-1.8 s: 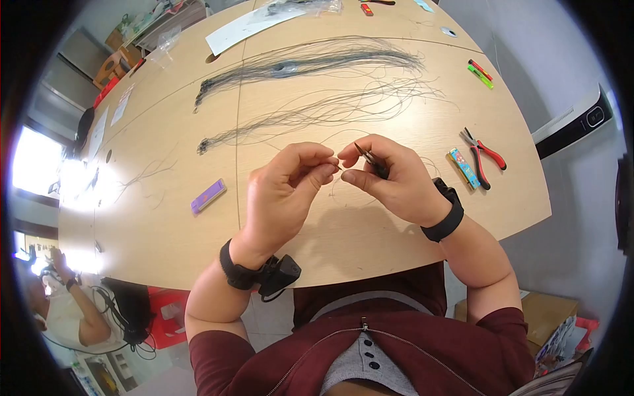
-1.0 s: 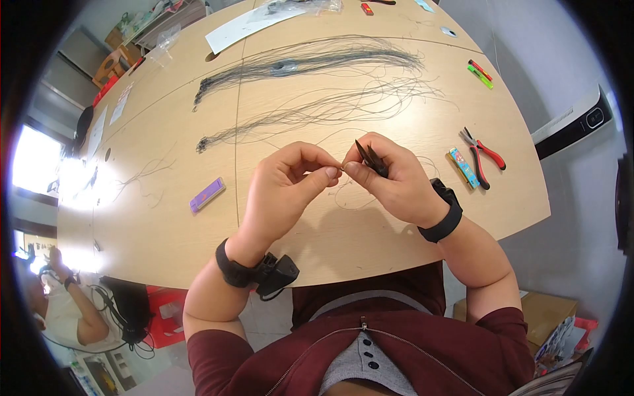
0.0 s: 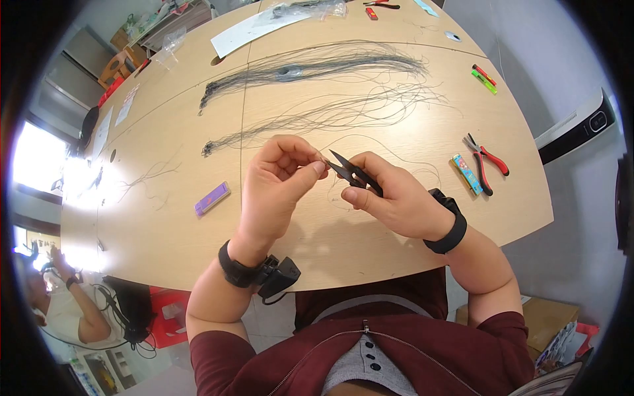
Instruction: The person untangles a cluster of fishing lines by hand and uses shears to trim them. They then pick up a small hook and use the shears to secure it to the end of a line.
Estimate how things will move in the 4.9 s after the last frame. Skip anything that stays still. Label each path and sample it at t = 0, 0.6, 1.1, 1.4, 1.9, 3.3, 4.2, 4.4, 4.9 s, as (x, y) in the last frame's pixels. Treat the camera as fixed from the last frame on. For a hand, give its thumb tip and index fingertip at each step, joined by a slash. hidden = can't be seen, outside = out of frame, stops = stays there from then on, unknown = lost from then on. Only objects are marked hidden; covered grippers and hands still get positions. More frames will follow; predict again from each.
black thread snips: (357, 174) (355, 181) (356, 183) (355, 182) (356, 182) (359, 178) (358, 185) stops
thin fishing line with hook: (326, 163) (324, 168) (326, 168) (330, 171) (331, 172) (334, 178) (336, 180) (335, 179) (337, 184)
left hand: (318, 167)/(311, 151) (323, 175)/(308, 144) (325, 176)/(326, 155) (325, 174)/(327, 162) (328, 175)/(331, 156) (323, 172)/(329, 155) (326, 181)/(333, 166) (325, 178)/(331, 170) (329, 185)/(331, 179)
right hand: (344, 194)/(346, 176) (343, 195)/(345, 186) (350, 191)/(341, 197) (360, 185)/(346, 205) (364, 181)/(350, 207) (367, 182)/(352, 203) (362, 192)/(351, 209) (364, 189)/(353, 212) (367, 191)/(356, 219)

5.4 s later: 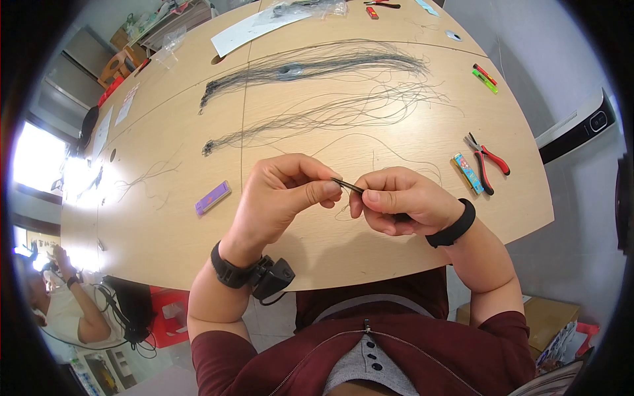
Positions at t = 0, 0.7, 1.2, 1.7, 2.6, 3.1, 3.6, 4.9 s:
black thread snips: (358, 189) (355, 189) (355, 188) (363, 169) (364, 173) (390, 142) (445, 112) (368, 174)
thin fishing line with hook: (339, 184) (339, 184) (339, 183) (344, 185) (335, 184) (356, 190) (313, 154) (327, 172)
left hand: (332, 186)/(331, 180) (334, 187)/(335, 181) (332, 187)/(333, 178) (334, 182)/(337, 177) (328, 176)/(328, 174) (336, 186)/(336, 181) (221, 119)/(223, 117) (300, 164)/(299, 155)
right hand: (367, 190)/(358, 218) (363, 190)/(353, 217) (363, 191)/(351, 215) (369, 176)/(358, 194) (358, 181)/(356, 189) (375, 155)/(368, 155) (447, 104)/(431, 108) (378, 154)/(349, 174)

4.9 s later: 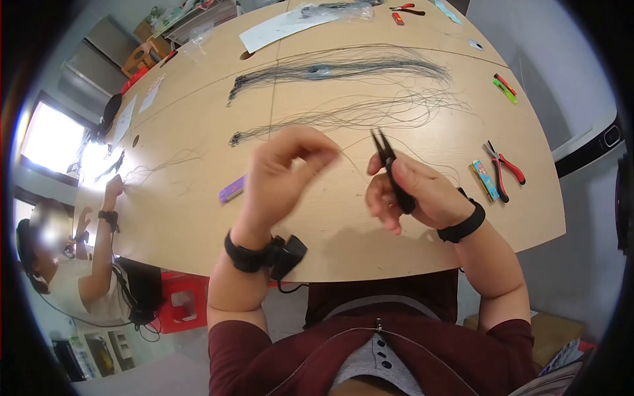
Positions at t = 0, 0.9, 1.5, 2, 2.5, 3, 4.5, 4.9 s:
black thread snips: (392, 170) (509, 117) (438, 131) (436, 129) (433, 124) (416, 150) (386, 183) (389, 169)
thin fishing line with hook: (355, 166) (339, 137) hidden hidden hidden hidden hidden hidden
thin fishing line with hook: (421, 158) (421, 158) (428, 146) (412, 145) (405, 145) (397, 189) (371, 191) (364, 180)
left hand: (331, 157)/(330, 148) (233, 137)/(232, 138) (306, 129)/(303, 129) (333, 151)/(331, 146) (346, 161)/(344, 154) (373, 194)/(377, 158) (363, 169)/(363, 150) (368, 174)/(367, 154)
right hand: (403, 152)/(375, 169) (518, 102)/(505, 97) (438, 142)/(446, 141) (437, 140)/(442, 143) (426, 132)/(432, 133) (397, 163)/(394, 163) (388, 184)/(376, 170) (380, 174)/(383, 162)

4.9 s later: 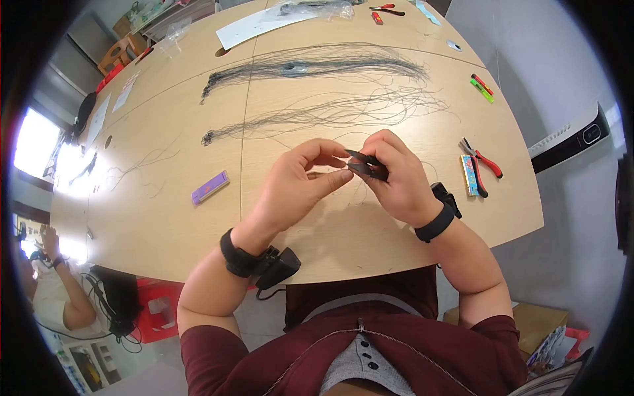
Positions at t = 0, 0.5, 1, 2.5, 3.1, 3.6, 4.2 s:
black thread snips: (369, 165) (372, 156) (374, 158) (363, 171) (358, 172) (357, 188) (356, 195)
thin fishing line with hook: (351, 174) (351, 172) (350, 172) (337, 168) (340, 170) (338, 187) (337, 194)
left hand: (347, 171)/(346, 151) (348, 173)/(346, 164) (344, 174)/(343, 167) (331, 168)/(343, 151) (336, 171)/(339, 161) (336, 192)/(334, 184) (332, 196)/(334, 189)
right hand: (358, 171)/(362, 158) (352, 164)/(352, 171) (352, 163)/(357, 166) (356, 178)/(349, 174) (366, 171)/(351, 182) (365, 188)/(358, 204) (362, 196)/(357, 209)

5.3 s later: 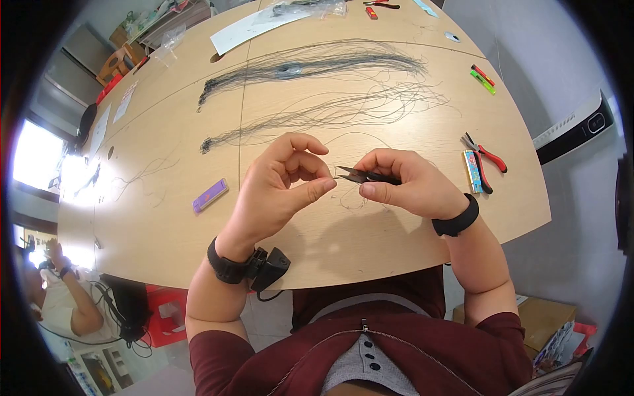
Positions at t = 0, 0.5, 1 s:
left hand: (332, 183)/(322, 151) (332, 187)/(320, 148) (334, 190)/(317, 139)

